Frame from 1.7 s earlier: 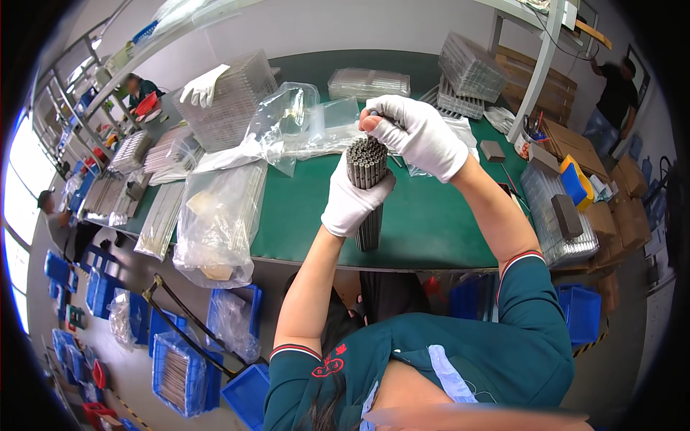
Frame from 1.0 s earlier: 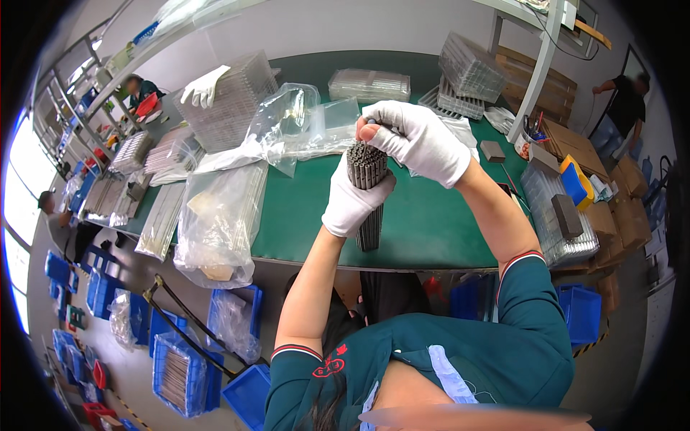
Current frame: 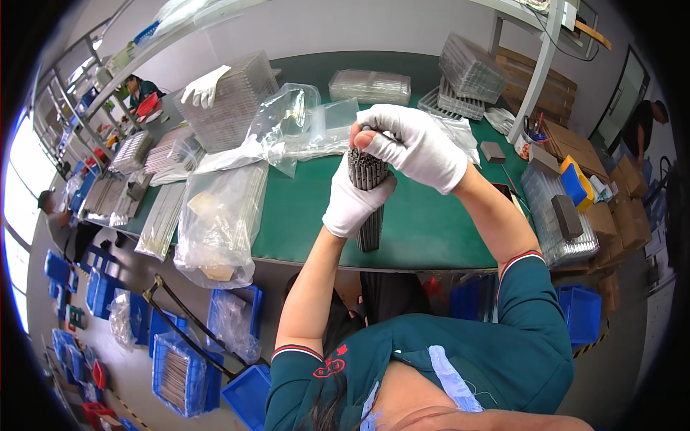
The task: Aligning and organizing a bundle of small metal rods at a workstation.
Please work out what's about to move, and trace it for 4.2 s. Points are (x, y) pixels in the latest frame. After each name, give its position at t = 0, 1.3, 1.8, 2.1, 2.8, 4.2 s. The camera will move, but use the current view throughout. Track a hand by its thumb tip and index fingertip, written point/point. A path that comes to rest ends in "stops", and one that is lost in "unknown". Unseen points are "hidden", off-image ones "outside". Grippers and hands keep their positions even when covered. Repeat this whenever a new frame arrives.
small pin tool with blue-gray handle: (365, 130) (374, 129) (378, 130) (378, 125) (382, 119) (390, 119)
right hand: (358, 142)/(359, 136) (367, 139)/(369, 135) (371, 136)/(375, 134) (370, 133)/(373, 132) (374, 129)/(373, 120) (384, 127)/(382, 122)

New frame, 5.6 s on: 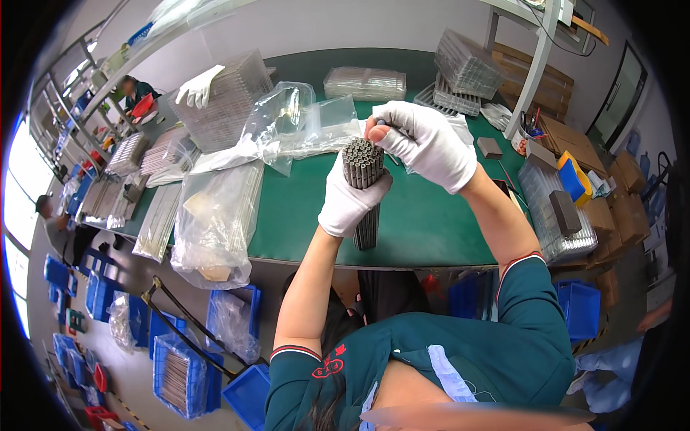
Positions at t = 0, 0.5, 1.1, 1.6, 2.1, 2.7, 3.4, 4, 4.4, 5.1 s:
left hand: (388, 179)/(373, 155) (384, 177)/(375, 160) (388, 178)/(374, 155) (384, 177)/(375, 159) (388, 177)/(373, 157) (388, 178)/(373, 158) (374, 174)/(362, 154) (371, 173)/(359, 149) (383, 175)/(368, 153) (390, 202)/(366, 169)
right hand: (372, 132)/(374, 129) (380, 123)/(380, 122) (383, 122)/(384, 122) (375, 131)/(377, 129) (364, 140)/(367, 134) (361, 137)/(362, 134) (526, 180)/(524, 178) (508, 195)/(518, 202) (481, 171)/(485, 160) (338, 169)/(341, 141)

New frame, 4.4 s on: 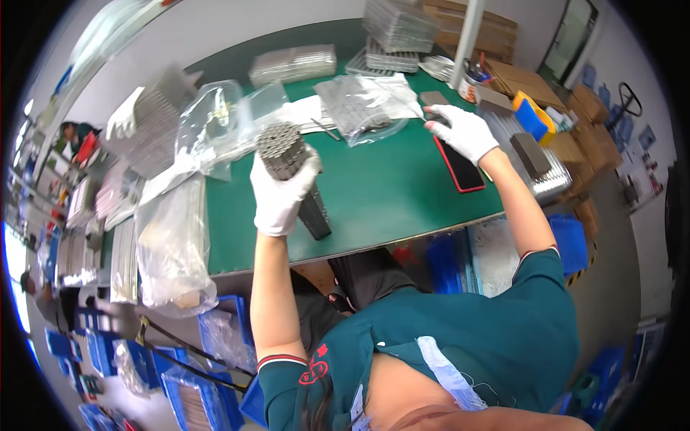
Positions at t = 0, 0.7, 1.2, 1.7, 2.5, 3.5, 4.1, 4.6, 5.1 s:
bundle of thin metal rods: (294, 176) (300, 177) (303, 169) (304, 169) (307, 313) (335, 325) (287, 290) (250, 182) (277, 189)
left hand: (316, 158)/(296, 139) (335, 182)/(302, 155) (335, 187)/(304, 161) (334, 192)/(309, 179) (304, 308)/(297, 293) (326, 317)/(320, 308) (326, 310)/(298, 292) (306, 214)/(278, 192) (305, 188)/(283, 166)
right hand: (428, 128)/(431, 115) (264, 166)/(262, 135) (271, 169)/(268, 144) (275, 176)/(273, 148) (301, 340)/(284, 312) (315, 339)/(298, 317) (279, 307)/(275, 279) (246, 211)/(243, 180) (222, 152)/(225, 152)

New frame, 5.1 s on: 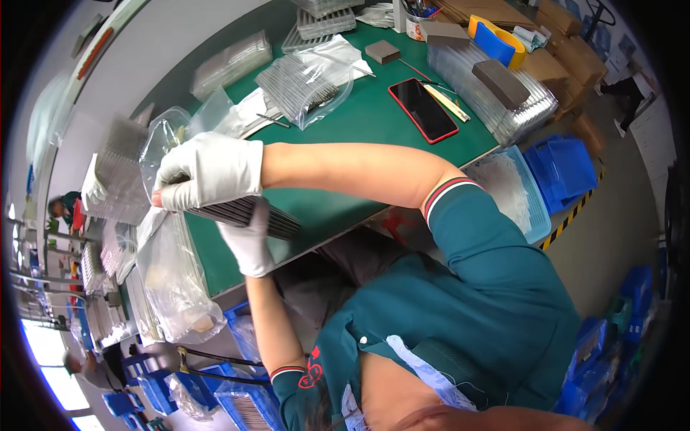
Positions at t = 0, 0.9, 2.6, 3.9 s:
bundle of thin metal rods: (230, 209) (238, 189) hidden (247, 187)
thin metal pin: hidden hidden (181, 149) (187, 167)
left hand: (262, 194)/(236, 179) (244, 164)/(222, 161) unknown
right hand: (158, 207)/(167, 199) (439, 73)/(441, 73) (166, 147)/(173, 129) (179, 162)/(178, 150)

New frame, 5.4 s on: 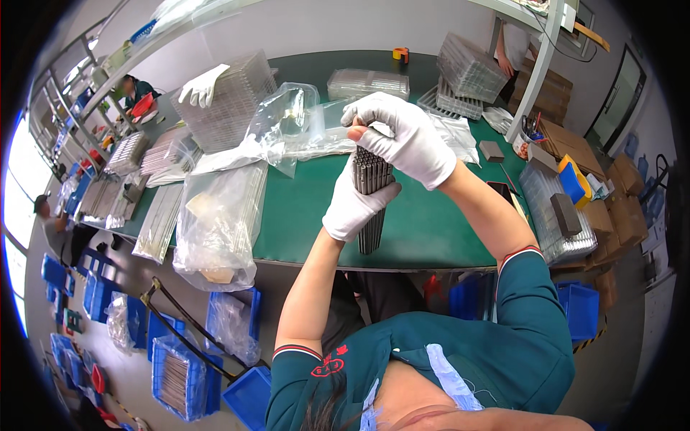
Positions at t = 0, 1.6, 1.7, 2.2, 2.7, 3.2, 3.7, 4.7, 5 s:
right hand: (352, 138)/(356, 127) (353, 142)/(357, 131) (355, 142)/(359, 133) (351, 141)/(358, 135) (351, 138)/(355, 128) (351, 137)/(359, 127) (348, 152)/(350, 135) (353, 158)/(355, 143) (357, 142)/(366, 133)

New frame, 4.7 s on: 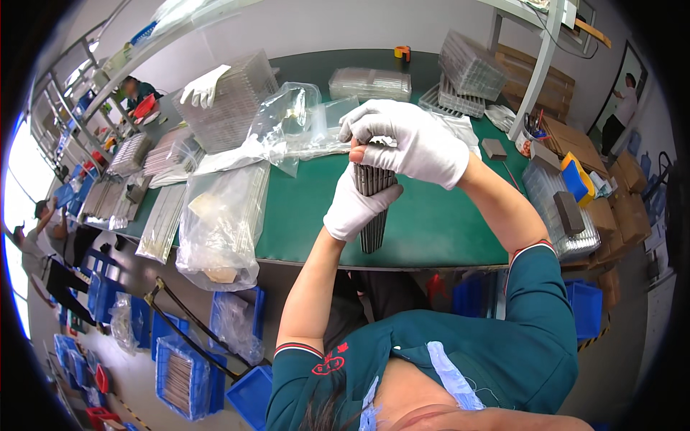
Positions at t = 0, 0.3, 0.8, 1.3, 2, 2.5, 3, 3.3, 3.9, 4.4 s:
thin metal pin: (357, 150) (358, 149) (359, 151) (359, 153) hidden hidden (355, 154) (354, 152) (353, 145) (361, 134)
right hand: (353, 157)/(356, 142) (358, 141)/(366, 132) (359, 148)/(365, 137) (360, 149)/(366, 137) (361, 147)/(369, 138) (360, 149)/(366, 141) (358, 147)/(359, 135) (351, 145)/(353, 132) (352, 137)/(358, 127) (352, 128)/(358, 112)

